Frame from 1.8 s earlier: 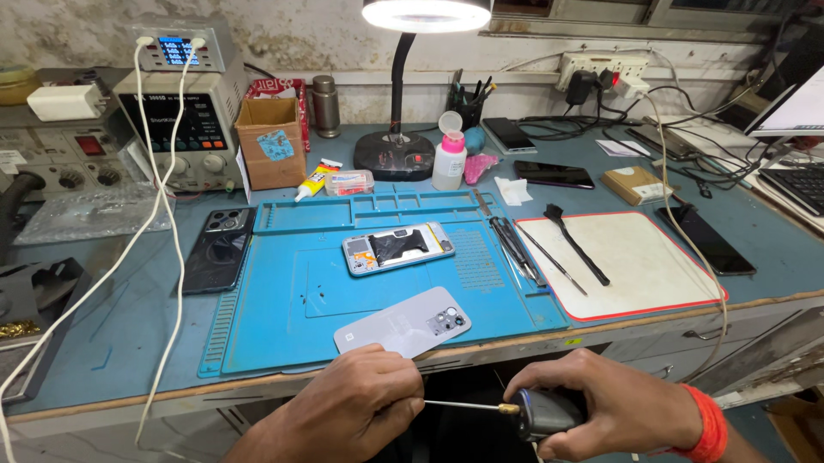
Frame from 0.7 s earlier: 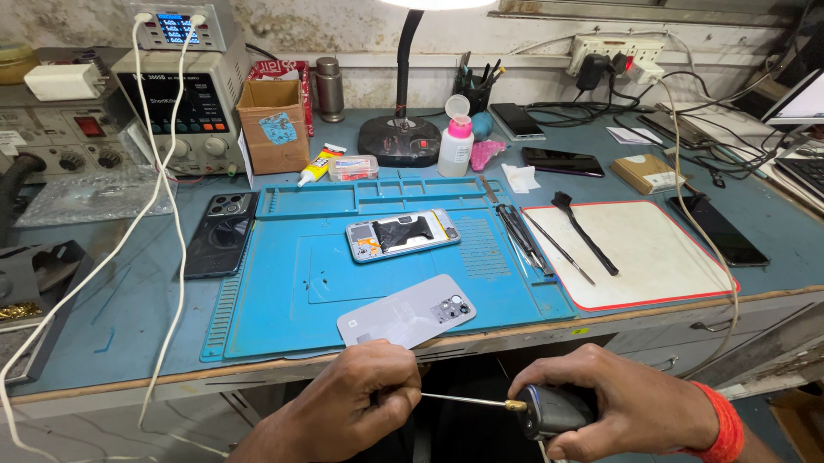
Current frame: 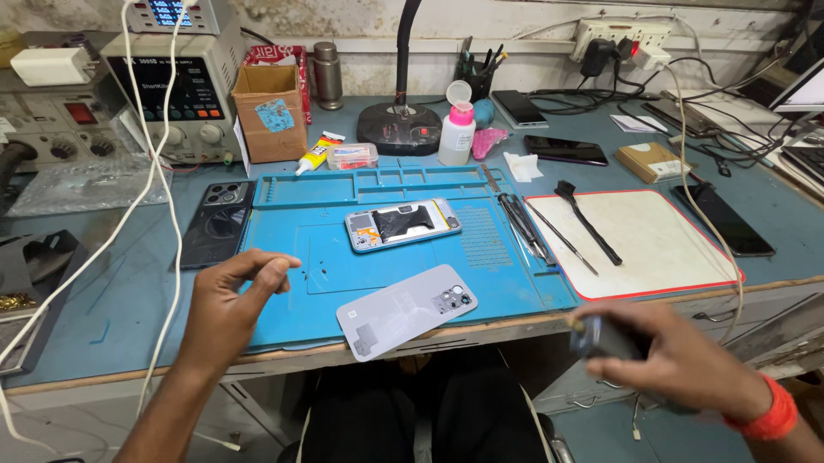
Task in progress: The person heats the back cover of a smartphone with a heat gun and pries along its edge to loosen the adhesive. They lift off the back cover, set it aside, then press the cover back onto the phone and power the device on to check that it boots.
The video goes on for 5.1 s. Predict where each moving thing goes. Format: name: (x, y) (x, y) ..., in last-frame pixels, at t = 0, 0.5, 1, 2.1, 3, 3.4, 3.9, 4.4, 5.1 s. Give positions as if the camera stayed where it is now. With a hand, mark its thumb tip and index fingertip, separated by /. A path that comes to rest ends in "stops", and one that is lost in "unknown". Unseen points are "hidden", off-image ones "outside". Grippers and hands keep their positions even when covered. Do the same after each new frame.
dark gray rotary glue remover tool: (613, 341) (629, 267) (603, 248) (610, 255) stops
left hand: (280, 271)/(288, 273) (309, 261)/(311, 253) (314, 263)/(314, 257) (316, 265)/(315, 261) (307, 256)/(305, 253) (306, 274)/(305, 264) (310, 276)/(307, 271) (327, 272)/(325, 268) (327, 266)/(324, 261)
right hand: (586, 370)/(573, 322) (589, 254)/(612, 231) (573, 240)/(592, 218) (442, 252)/(443, 247) (447, 237)/(440, 237) (448, 235)/(437, 240) (444, 237)/(433, 242) stops

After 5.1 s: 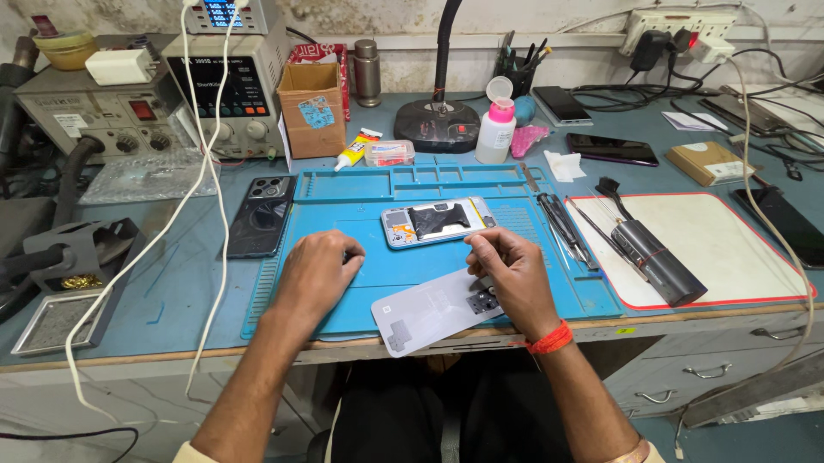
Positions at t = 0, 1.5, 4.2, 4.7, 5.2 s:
left hand: (360, 261)/(358, 256) (372, 252)/(375, 237) unknown

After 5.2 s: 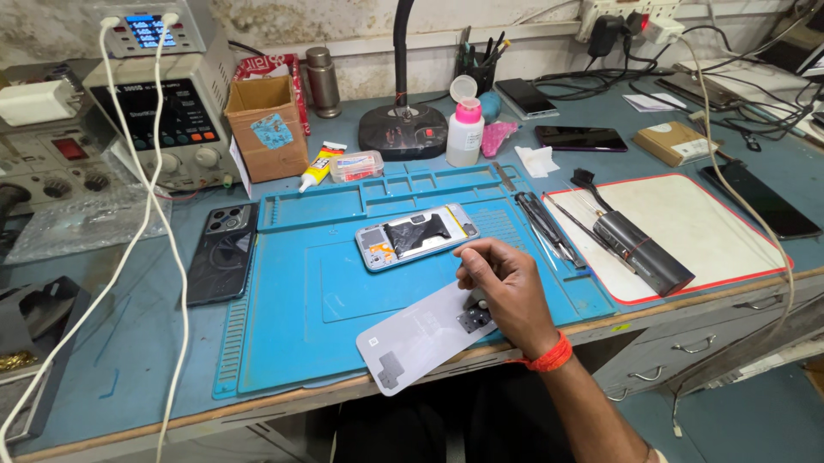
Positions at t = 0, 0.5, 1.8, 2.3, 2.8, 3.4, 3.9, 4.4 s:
opened smartphone body: (417, 235) (417, 235) (438, 232) (439, 230) (439, 231) (440, 231) (440, 230) (459, 186)
left hand: (319, 446)/(309, 435) (371, 333)/(360, 298) (436, 269)/(439, 203) (438, 268)/(441, 202) (438, 269)/(443, 203) (439, 268)/(444, 204) (439, 267)/(444, 201) (435, 224)/(399, 159)
right hand: (465, 252)/(455, 256) (500, 235)/(485, 234) (476, 200)/(468, 199) (480, 190)/(470, 185) (473, 186)/(470, 191) (467, 202)/(469, 197) (520, 176)/(511, 174) (500, 194)/(500, 183)

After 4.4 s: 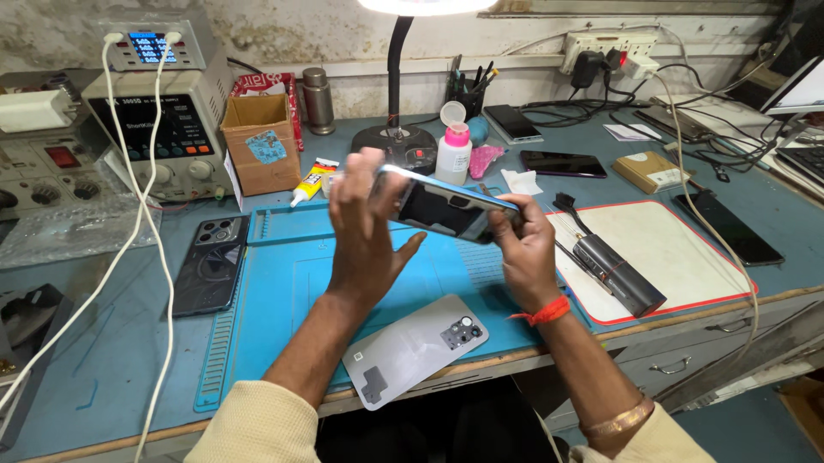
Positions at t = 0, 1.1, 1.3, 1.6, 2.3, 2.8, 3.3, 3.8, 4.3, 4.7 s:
opened smartphone body: (447, 206) (418, 214) (407, 216) (370, 220) (362, 218) (370, 232) (371, 231) (371, 227) (370, 233) (373, 234)
blue phone back cover with gray inside: (415, 350) (415, 350) (415, 350) (416, 345) (495, 261) (488, 225) (477, 212) (480, 200) (460, 220) (459, 212)
left hand: (422, 241)/(390, 179) (410, 205)/(436, 189) (400, 215)/(427, 185) (358, 198)/(387, 183) (304, 184)/(380, 178) (302, 187)/(385, 179) (311, 189)/(389, 179) (381, 244)/(384, 185) (349, 197)/(394, 193) (312, 187)/(372, 168)
right hand: (486, 215)/(486, 204) (413, 285)/(439, 207) (416, 292)/(453, 212) (383, 429)/(364, 345) (521, 235)/(521, 226) (500, 251)/(500, 235) (485, 257)/(492, 226) (484, 252)/(492, 222) (497, 241)/(461, 215) (490, 233)/(450, 214)

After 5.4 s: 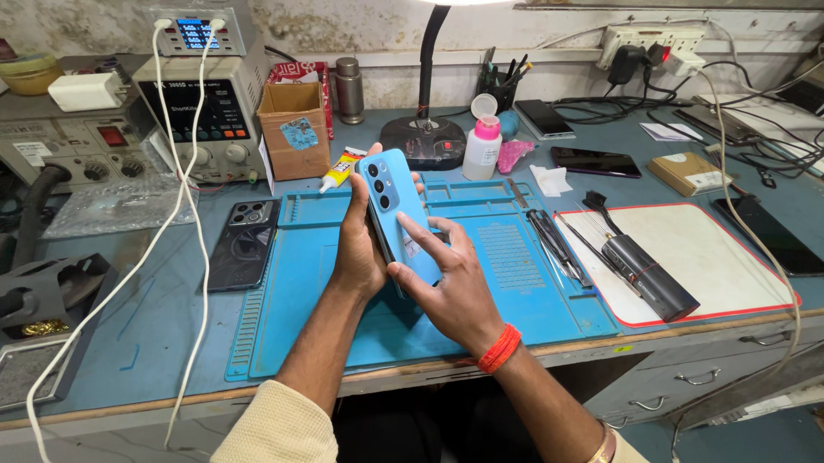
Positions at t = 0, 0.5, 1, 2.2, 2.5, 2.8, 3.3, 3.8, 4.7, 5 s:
opened smartphone body: (390, 226) (396, 229) (416, 242) (418, 242) (400, 238) (396, 234) (410, 227) (404, 228) (391, 225) (382, 228)
blue phone back cover with gray inside: (404, 219) (402, 225) (416, 242) (418, 240) (401, 237) (397, 233) (417, 227) (411, 227) (398, 222) (393, 216)
left hand: (349, 178)/(378, 147) (359, 181)/(385, 155) (401, 195)/(410, 200) (385, 188)/(411, 205) (356, 182)/(388, 181) (341, 180)/(392, 177) (389, 187)/(432, 198) (384, 187)/(435, 206) (365, 185)/(402, 194) (371, 181)/(403, 196)
right hand: (392, 272)/(400, 216) (386, 278)/(398, 224) (433, 198)/(444, 172) (448, 220)/(437, 217) (436, 257)/(427, 263) (439, 269)/(427, 259) (416, 197)/(439, 153) (393, 226)/(433, 151) (394, 301)/(400, 225) (415, 283)/(405, 239)

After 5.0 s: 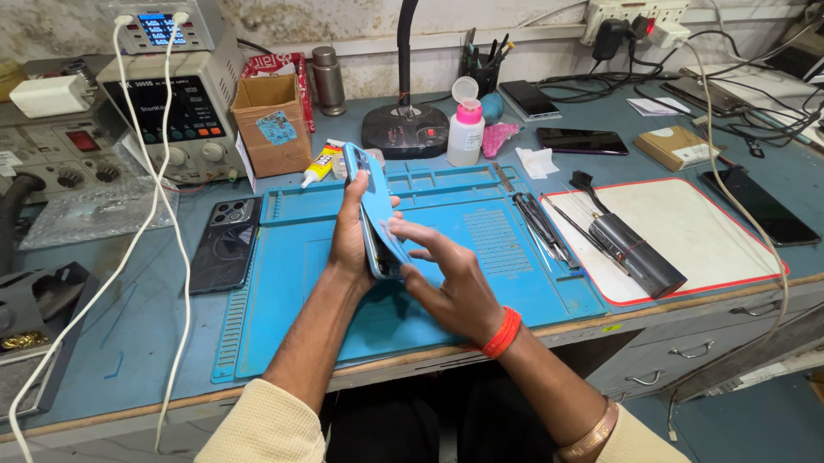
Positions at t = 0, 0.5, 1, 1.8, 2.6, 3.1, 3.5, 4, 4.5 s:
opened smartphone body: (369, 220) (356, 216) (356, 212) (350, 210) (353, 212) (347, 207) (347, 208) (352, 208) (370, 211)
blue phone back cover with gray inside: (379, 207) (366, 207) (363, 208) (359, 206) (360, 202) (357, 204) (354, 204) (360, 204) (375, 208)
left hand: (354, 173)/(390, 186) (340, 175)/(359, 173) (333, 174)/(357, 169) (336, 172)/(336, 158) (338, 173)/(339, 161) (346, 175)/(325, 150) (337, 174)/(320, 150) (329, 175)/(348, 162) (346, 178)/(396, 186)
right hand: (403, 273)/(391, 230) (377, 275)/(377, 260) (392, 281)/(398, 274) (382, 289)/(383, 278) (406, 257)/(396, 246) (388, 263)/(393, 258) (404, 263)/(409, 259) (399, 252)/(411, 215) (371, 265)/(411, 185)

